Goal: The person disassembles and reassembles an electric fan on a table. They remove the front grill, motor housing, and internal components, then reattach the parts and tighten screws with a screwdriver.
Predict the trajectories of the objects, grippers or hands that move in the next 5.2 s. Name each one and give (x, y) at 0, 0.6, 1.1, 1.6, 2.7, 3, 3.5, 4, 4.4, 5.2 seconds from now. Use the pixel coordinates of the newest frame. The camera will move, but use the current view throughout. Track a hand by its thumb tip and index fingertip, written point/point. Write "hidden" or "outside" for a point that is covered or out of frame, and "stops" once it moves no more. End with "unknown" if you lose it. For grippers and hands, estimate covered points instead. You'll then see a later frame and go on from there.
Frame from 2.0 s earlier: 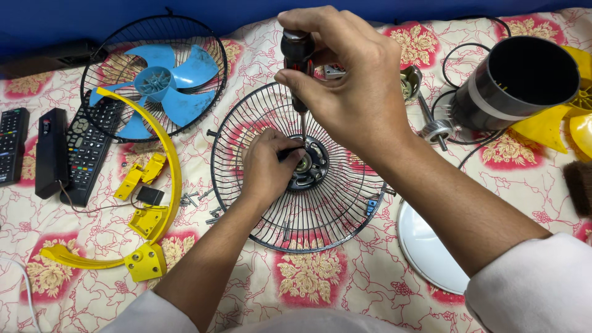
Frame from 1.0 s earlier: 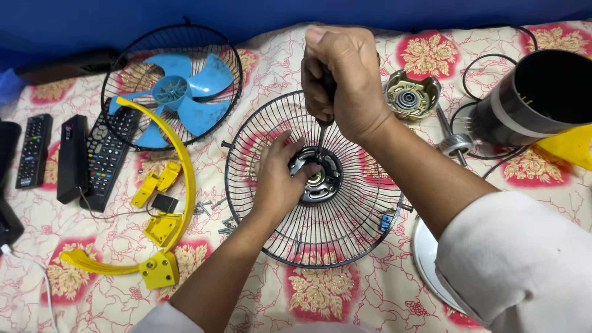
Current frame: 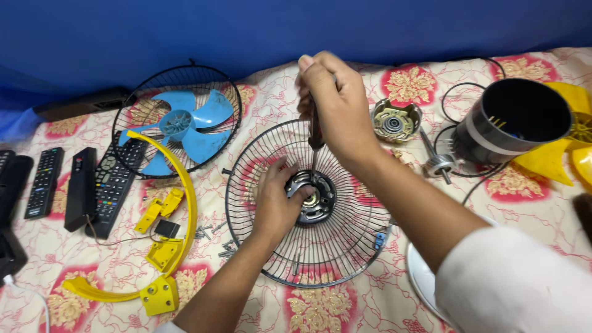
dark-handled screwdriver: (316, 125) (319, 124) (312, 113) (303, 115) (319, 130) (316, 119) (312, 122) (317, 125) (334, 113) (309, 128)
left hand: (311, 190)/(296, 167) (311, 191)/(295, 168) (309, 187)/(293, 165) (312, 191)/(309, 181) (319, 183)/(308, 183) (319, 181)/(308, 184) (316, 178)/(307, 173) (321, 179)/(309, 179) (318, 176)/(308, 172) (318, 178)/(308, 180)
right hand: (306, 57)/(303, 90) (311, 58)/(324, 101) (286, 66)/(304, 91) (310, 52)/(297, 101) (338, 42)/(323, 95) (294, 43)/(304, 87) (325, 55)/(306, 96) (287, 55)/(331, 88) (330, 46)/(335, 73) (302, 68)/(302, 108)

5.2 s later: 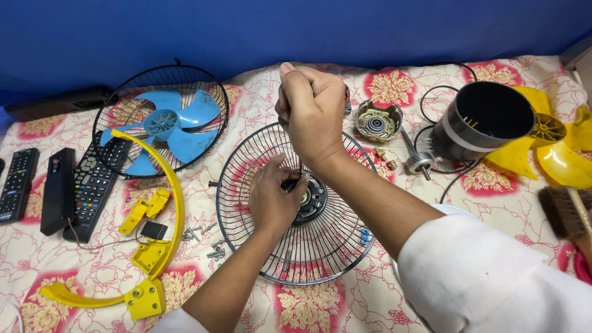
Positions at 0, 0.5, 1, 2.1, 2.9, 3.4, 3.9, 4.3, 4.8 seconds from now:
dark-handled screwdriver: (296, 128) (272, 133) (267, 117) (283, 130) (282, 114) (285, 108) (297, 122) (295, 126) (305, 101)
left hand: (305, 179)/(295, 181) (309, 181)/(294, 185) (299, 182)/(286, 167) (306, 180)/(293, 182) (303, 184)/(292, 179) (303, 179)/(291, 179) (300, 179)/(292, 171) (306, 181)/(294, 180) (297, 181)/(291, 173)
right hand: (289, 69)/(289, 108) (228, 105)/(260, 123) (232, 97)/(247, 101) (243, 75)/(261, 110) (243, 71)/(257, 106) (251, 57)/(267, 83) (303, 54)/(285, 96) (252, 89)/(290, 106) (285, 53)/(281, 84)

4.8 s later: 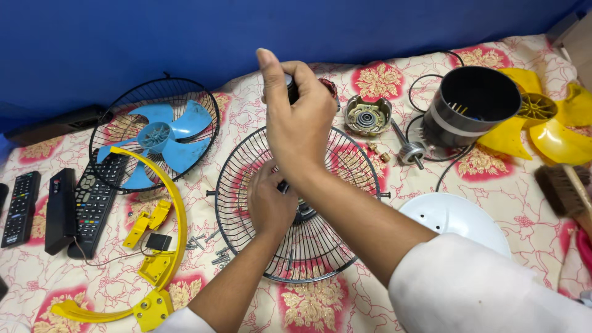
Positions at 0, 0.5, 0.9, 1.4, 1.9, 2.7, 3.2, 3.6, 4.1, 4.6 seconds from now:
dark-handled screwdriver: (291, 102) (280, 114) (282, 134) (263, 107) (283, 109) (265, 125) (278, 125) (288, 124) (280, 129) (289, 116)
left hand: (296, 182)/(289, 175) (304, 181)/(290, 182) (307, 184)/(295, 181) (301, 180)/(290, 175) (298, 177)/(288, 167) (310, 184)/(298, 184) (302, 184)/(291, 170) (306, 181)/(294, 180) (307, 183)/(295, 183) (310, 179)/(294, 165)
right hand: (266, 57)/(267, 87) (231, 61)/(260, 101) (217, 103)/(272, 109) (219, 86)/(242, 102) (268, 51)/(270, 94) (211, 90)/(234, 101) (289, 70)/(272, 104) (249, 89)/(269, 119) (233, 88)/(256, 112) (272, 67)/(270, 102)

